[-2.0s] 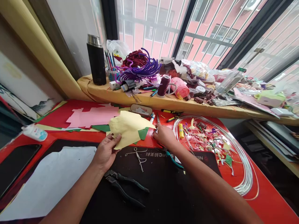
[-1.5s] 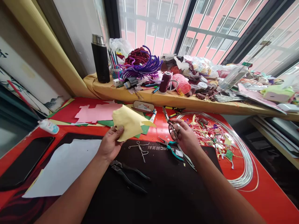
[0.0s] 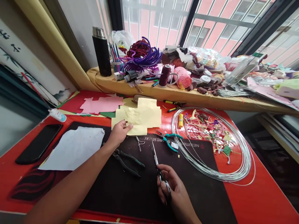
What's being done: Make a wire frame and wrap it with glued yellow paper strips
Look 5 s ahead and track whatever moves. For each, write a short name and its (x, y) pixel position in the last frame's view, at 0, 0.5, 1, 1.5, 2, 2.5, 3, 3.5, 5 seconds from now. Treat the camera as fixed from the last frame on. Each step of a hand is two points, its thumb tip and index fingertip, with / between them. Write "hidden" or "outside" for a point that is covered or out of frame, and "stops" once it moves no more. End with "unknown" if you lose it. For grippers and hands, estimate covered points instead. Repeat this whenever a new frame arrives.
metal scissors: (159, 171) (154, 170) (147, 169) (144, 167) stops
right hand: (161, 179)/(156, 167) (156, 181)/(153, 169) (145, 179)/(144, 168) (142, 176)/(141, 165) (142, 175)/(141, 166) (140, 175)/(140, 165) (140, 174)/(140, 165) (140, 174)/(140, 165) (138, 172)/(139, 165)

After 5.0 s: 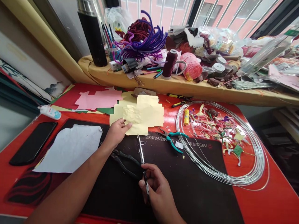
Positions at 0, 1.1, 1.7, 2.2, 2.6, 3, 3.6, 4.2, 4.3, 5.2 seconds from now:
yellow paper sheet with notched edges: (143, 114) (143, 114) (143, 115) (143, 115) (143, 115) (143, 115) (142, 115) (136, 108) (135, 106) (125, 102)
metal scissors: (144, 170) (144, 170) (143, 170) (143, 170) (143, 171) (143, 171) (143, 171) (144, 170) (143, 170) (147, 144)
left hand: (135, 123)/(132, 122) (135, 123)/(132, 122) (135, 124)/(133, 121) (135, 123)/(133, 121) (135, 124)/(132, 122) (135, 124)/(132, 121) (135, 124)/(133, 121) (128, 119)/(127, 117) (127, 119)/(126, 117) (118, 114)/(117, 117)
right hand: (139, 179)/(140, 168) (138, 179)/(141, 168) (138, 180)/(140, 169) (138, 180)/(140, 168) (138, 180)/(140, 169) (138, 180)/(140, 169) (137, 181)/(139, 169) (141, 185)/(141, 170) (140, 185)/(140, 170) (145, 155)/(145, 144)

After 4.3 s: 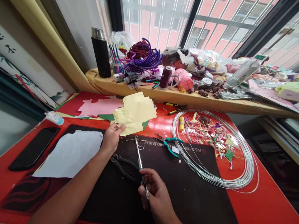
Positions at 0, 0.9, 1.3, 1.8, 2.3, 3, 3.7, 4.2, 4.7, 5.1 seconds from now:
yellow paper sheet with notched edges: (135, 113) (126, 109) (125, 109) (133, 111) (135, 111) stops
metal scissors: (142, 172) (146, 147) (141, 159) stops
left hand: (128, 124)/(126, 123) (120, 120)/(118, 123) (119, 121)/(118, 123) (124, 123)/(123, 122) (128, 126)/(127, 124) (128, 126)/(127, 124) (129, 127)/(128, 128) stops
right hand: (139, 185)/(139, 173) (144, 157)/(144, 147) (140, 172)/(140, 159) (141, 171)/(140, 158) (141, 169)/(141, 157) stops

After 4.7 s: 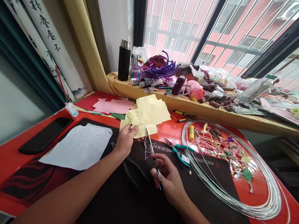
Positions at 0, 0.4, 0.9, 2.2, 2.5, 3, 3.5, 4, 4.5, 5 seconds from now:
yellow paper sheet with notched edges: (148, 112) (148, 112) (143, 112) (165, 133) (167, 131) (144, 117) (147, 120) (154, 129) (156, 131) (157, 131)
metal scissors: (153, 158) (153, 158) (151, 160) (181, 161) (183, 161) (164, 157) (146, 166) stops
left hand: (143, 125)/(139, 127) (142, 125)/(138, 127) (135, 121)/(133, 122) (147, 134)/(145, 128) (146, 133)/(144, 131) (129, 116)/(125, 116) (129, 116)/(126, 117) (136, 120)/(133, 120) (138, 122)/(135, 122) (139, 123)/(136, 123)
right hand: (151, 168)/(150, 158) (151, 168)/(150, 158) (148, 173)/(147, 161) (177, 149)/(176, 154) (179, 149)/(178, 151) (163, 160)/(158, 155) (150, 182)/(143, 165) (148, 184)/(143, 166) (149, 180)/(144, 164) (149, 180)/(144, 164)

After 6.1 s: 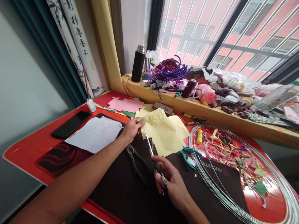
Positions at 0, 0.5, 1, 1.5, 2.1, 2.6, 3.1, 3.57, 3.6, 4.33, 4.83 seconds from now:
yellow paper sheet with notched edges: (164, 131) (165, 131) (164, 132) (164, 132) (164, 131) (164, 132) (165, 132) (165, 133) (165, 133) (165, 133) (151, 115)
left hand: (148, 121)/(146, 121) (148, 121)/(146, 122) (148, 121)/(145, 122) (148, 122)/(146, 122) (148, 121)/(146, 121) (149, 122)/(146, 122) (149, 123)/(146, 124) (149, 123)/(146, 125) (149, 123)/(146, 125) (149, 123)/(147, 124) (138, 116)/(135, 115)

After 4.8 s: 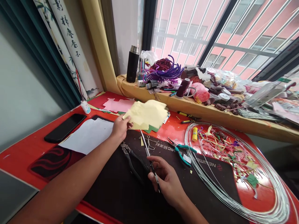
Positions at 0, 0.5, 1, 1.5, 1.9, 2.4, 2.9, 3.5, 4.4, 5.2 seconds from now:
yellow paper sheet with notched edges: (147, 115) (129, 109) stops
metal scissors: (150, 159) (162, 148) (161, 129) (158, 124) (158, 127) stops
large black pliers: (132, 159) (132, 159) (132, 159) (132, 159) (132, 159) (133, 158) (150, 147) (179, 132) (175, 131) (175, 131)
white paper sheet: (89, 136) (89, 136) (89, 136) (89, 136) (89, 136) (83, 133) (92, 138) (121, 149) (133, 160) (153, 176)
small yellow paper strip: (142, 141) (142, 141) (141, 135) (142, 129) (140, 125) (102, 146) (110, 151) hidden hidden (155, 168)
left hand: (133, 116)/(130, 116) (124, 112)/(118, 104) (142, 142)/(143, 137) (144, 136)/(143, 138) (145, 132)/(145, 134) (108, 146)/(102, 149) (108, 151)/(112, 149) (133, 168)/(134, 170) (155, 184)/(157, 190) (152, 166)/(154, 167)
right hand: (147, 172)/(146, 160) (158, 155)/(158, 147) (160, 140)/(159, 132) (160, 133)/(158, 130) (156, 138)/(155, 136) (133, 179)/(135, 157) (152, 160)/(151, 152) (180, 136)/(178, 132) (160, 164)/(163, 161) (166, 157)/(166, 154)

